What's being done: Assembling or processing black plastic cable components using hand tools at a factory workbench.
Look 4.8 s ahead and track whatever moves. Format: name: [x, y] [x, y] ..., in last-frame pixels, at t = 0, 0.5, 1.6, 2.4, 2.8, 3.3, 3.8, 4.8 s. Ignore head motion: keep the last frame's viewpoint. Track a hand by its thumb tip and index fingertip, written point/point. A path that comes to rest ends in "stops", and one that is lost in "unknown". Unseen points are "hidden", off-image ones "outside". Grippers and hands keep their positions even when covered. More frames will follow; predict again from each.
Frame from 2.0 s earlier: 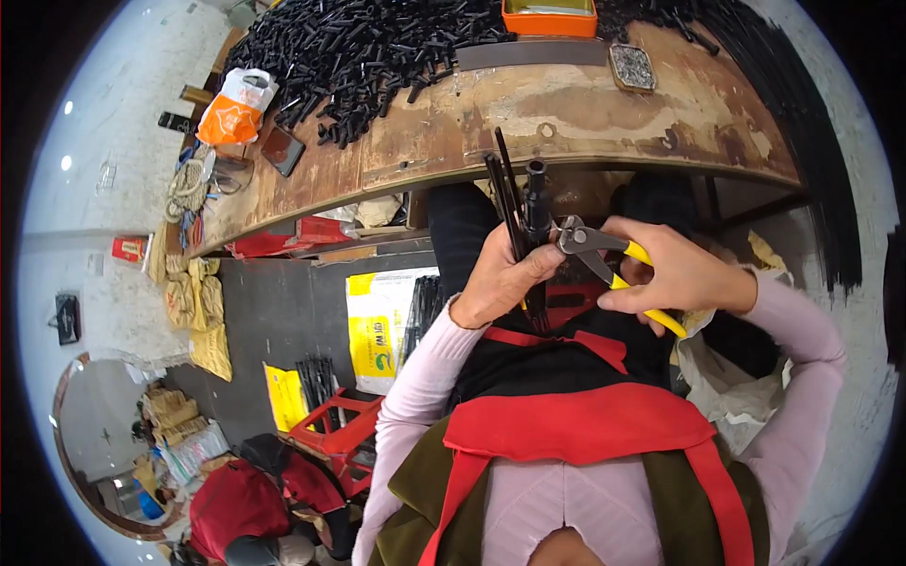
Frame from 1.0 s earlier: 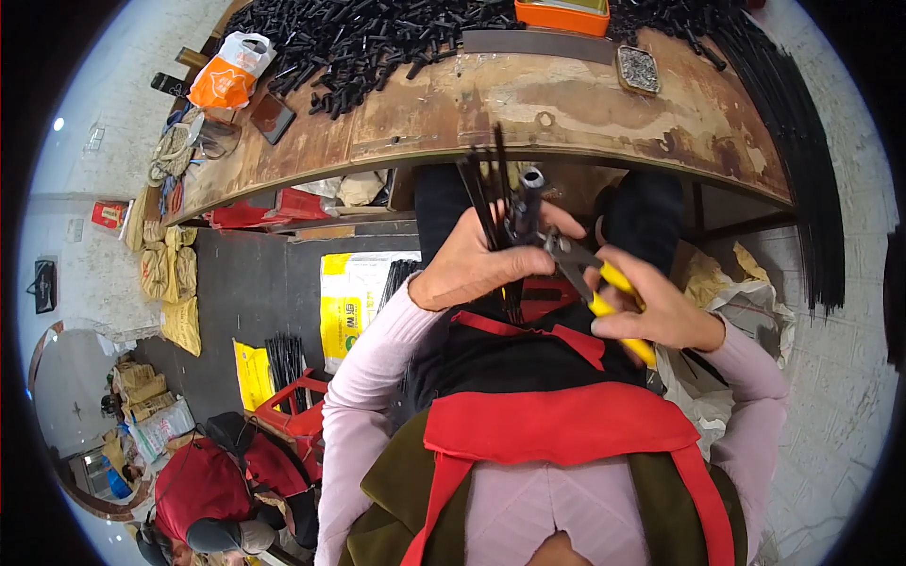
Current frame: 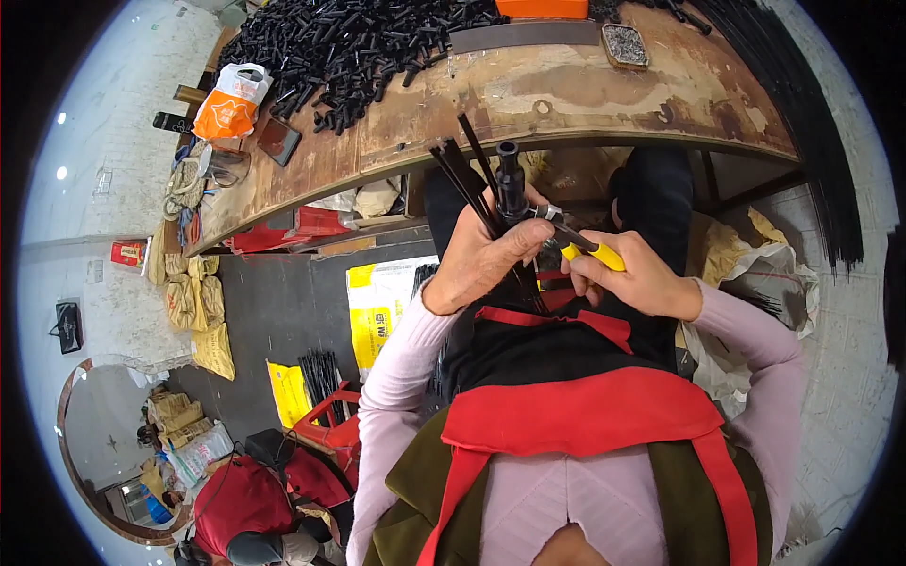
yellow-handled pincers: [578, 245] [606, 256] [614, 47] [647, 8] [640, 116] [644, 189] [638, 189] [610, 189]
bundle of black umbrella ribs with runner: [505, 226] [515, 230] [515, 190] [492, 224] [496, 217] [532, 225] [527, 226] [510, 231]
left hand: [549, 229]/[545, 211] [562, 245]/[551, 230] [530, 178]/[546, 169] [514, 208]/[529, 195] [508, 200]/[532, 174] [529, 211]/[579, 186] [527, 210]/[575, 184] [514, 225]/[560, 185]
right hand: [577, 264]/[572, 271] [614, 259]/[618, 302] [639, 56]/[637, 49] [631, 38]/[631, 37] [593, 161]/[589, 145] [584, 221]/[582, 201] [577, 224]/[576, 205] [559, 222]/[569, 218]

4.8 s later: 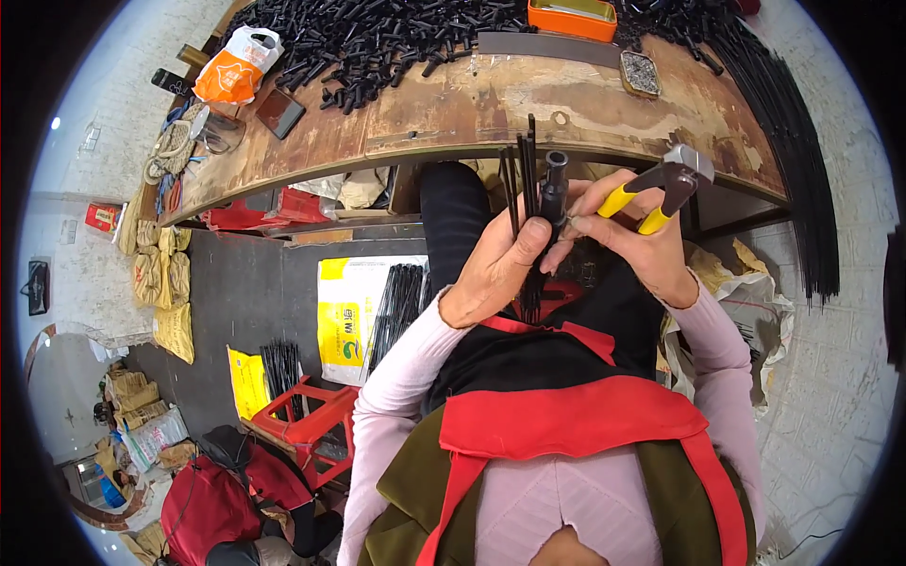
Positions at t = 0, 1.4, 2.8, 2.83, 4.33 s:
yellow-handled pincers: [644, 200] [619, 263] [652, 125] stops
bundle of black umbrella ribs with runner: [532, 229] [521, 233] [562, 213] [557, 213] [464, 215]
left hand: [545, 222]/[581, 193] [516, 218]/[565, 223] [397, 158]/[442, 128] [396, 158]/[442, 125] [428, 178]/[502, 172]
right hand: [582, 226]/[593, 223] [619, 275]/[629, 292] [697, 280]/[698, 222] [697, 279]/[696, 222] [656, 137]/[656, 131]

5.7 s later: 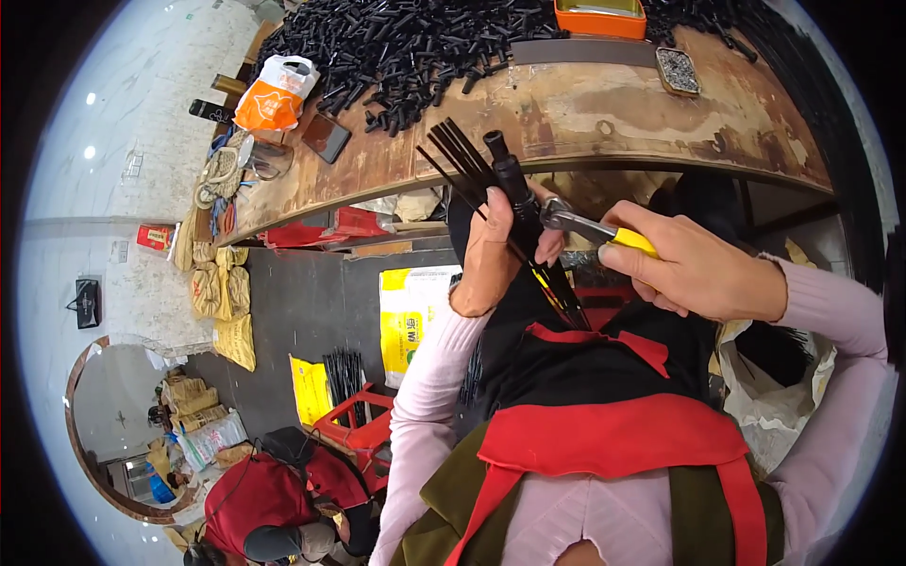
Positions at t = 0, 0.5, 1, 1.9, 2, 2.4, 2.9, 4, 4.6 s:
yellow-handled pincers: [612, 235] [614, 220] [703, 128] [726, 125] stops
bundle of black umbrella ribs with runner: [521, 233] [531, 228] [513, 234] [643, 261] [642, 260] [635, 268] [623, 279] [630, 266] [612, 226]
left hand: [481, 187]/[552, 205] [501, 181]/[562, 202] [469, 176]/[542, 150] [606, 246]/[625, 254] [616, 236]/[632, 232] [638, 247]/[630, 223] [620, 264]/[618, 251] [634, 257]/[626, 245] [621, 214]/[608, 197]
right hand: [608, 257]/[619, 253] [618, 247]/[632, 233] [704, 148]/[712, 114] [670, 265]/[679, 219] [664, 260]/[671, 222] [644, 253]/[653, 229] [626, 294]/[655, 261] [665, 246]/[681, 220] [648, 35]/[649, 19]

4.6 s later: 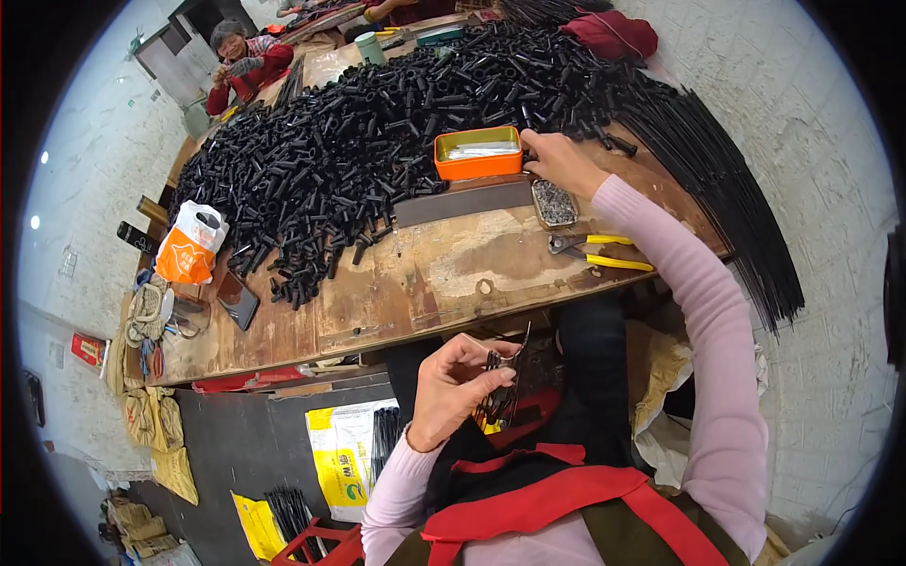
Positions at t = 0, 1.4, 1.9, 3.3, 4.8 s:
bundle of black umbrella ribs with runner: [498, 388] [521, 427] [552, 417] [559, 407] [447, 414]
black plastic umbrella top cap: [528, 151] [545, 369] [572, 365] [569, 355] [392, 344]
left hand: [506, 374]/[491, 362] [539, 390]/[545, 373] [567, 388]/[568, 371] [565, 376]/[547, 361] [402, 355]/[394, 331]
right hand: [528, 163]/[529, 146] [564, 366]/[557, 354] [580, 380]/[585, 363] [570, 369]/[573, 330] [432, 387]/[434, 381]

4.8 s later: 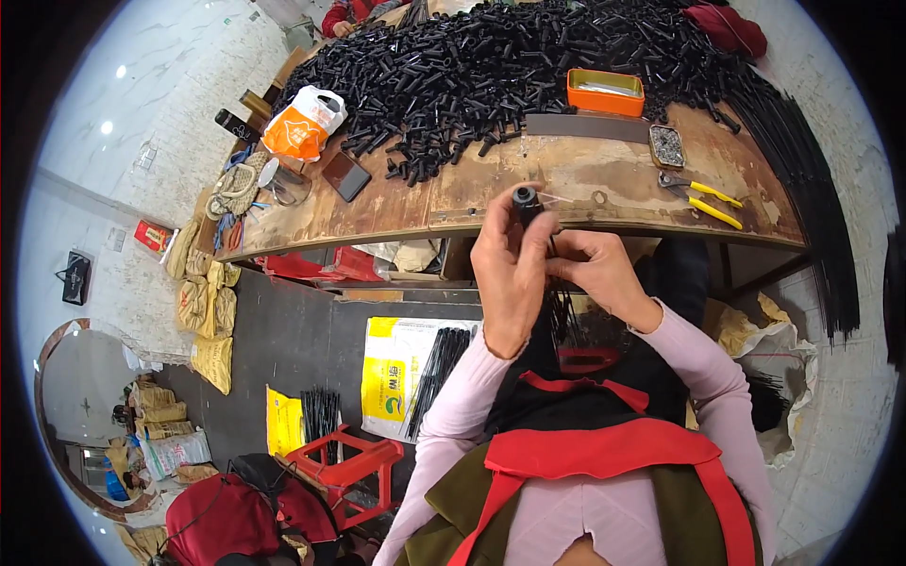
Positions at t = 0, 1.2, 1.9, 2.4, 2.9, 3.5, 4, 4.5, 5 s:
yellow-handled pincers: [701, 198] [696, 208] [644, 277] [641, 267] [639, 279] [643, 284] [648, 267] [639, 274] [639, 295]
bundle of black umbrella ribs with runner: [553, 290] [589, 281] [555, 310] [560, 318] [562, 316] [561, 325] [569, 307] stops
black plastic umbrella top cap: [527, 202] [590, 239] [551, 258] [559, 273] [563, 271] [571, 284] [571, 258] [566, 247] [569, 253]
left hand: [535, 211]/[529, 194] [610, 249]/[603, 254] [571, 259]/[561, 265] [580, 278]/[572, 282] [582, 280]/[575, 283] [590, 300]/[574, 297] [593, 275]/[600, 252] [588, 257]/[602, 244] [587, 269]/[607, 249]
right hand: [542, 267]/[544, 263] [677, 239]/[672, 228] [657, 282]/[630, 234] [657, 272]/[633, 232] [649, 285]/[627, 237] [660, 283]/[642, 242] [661, 297]/[662, 247] [662, 310]/[650, 274] [665, 339]/[645, 315]

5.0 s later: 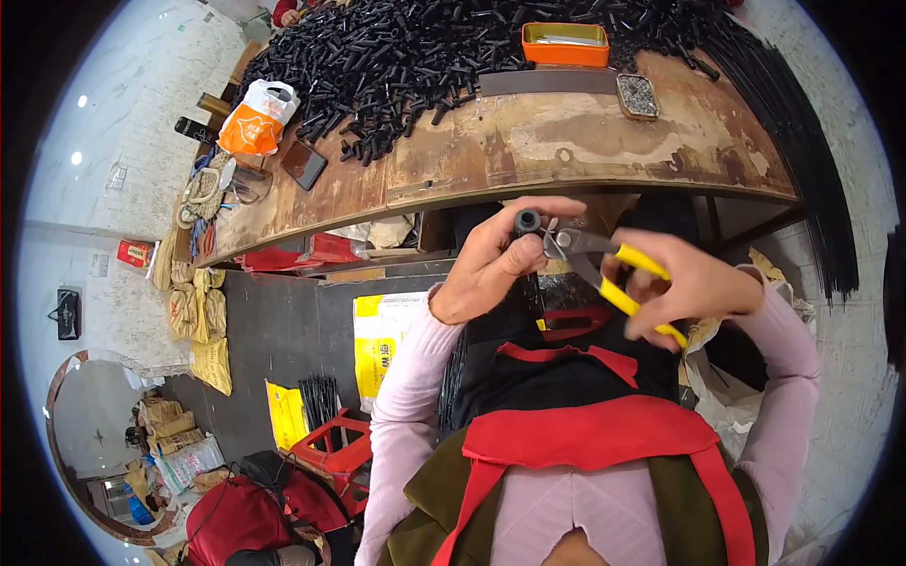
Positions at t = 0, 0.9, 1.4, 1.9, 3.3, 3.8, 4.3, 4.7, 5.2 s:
yellow-handled pincers: [606, 270] [600, 264] [614, 270] [633, 98] [662, 82] [650, 168] [646, 196] [641, 197] [635, 196]
bundle of black umbrella ribs with runner: [531, 279] [531, 289] [540, 284] [524, 254] [536, 288] [553, 270] [574, 278] [567, 281] [562, 281]
black plastic umbrella top cap: [528, 222] [526, 237] [534, 242] [512, 207] [551, 237] [558, 208] [573, 218] [568, 221] [565, 220]
left hand: [547, 239]/[573, 213] [539, 251]/[546, 244] [542, 251]/[547, 245] [511, 211]/[541, 185] [555, 246]/[585, 226] [557, 212]/[586, 193] [566, 219]/[596, 187] [563, 223]/[591, 188] [564, 224]/[587, 185]
right hand: [645, 312]/[621, 285] [603, 284]/[606, 275] [609, 296]/[618, 294] [658, 104]/[650, 93] [640, 80]/[636, 83] [611, 201]/[603, 194] [602, 222]/[595, 220] [595, 221]/[590, 219] [589, 222]/[584, 217]

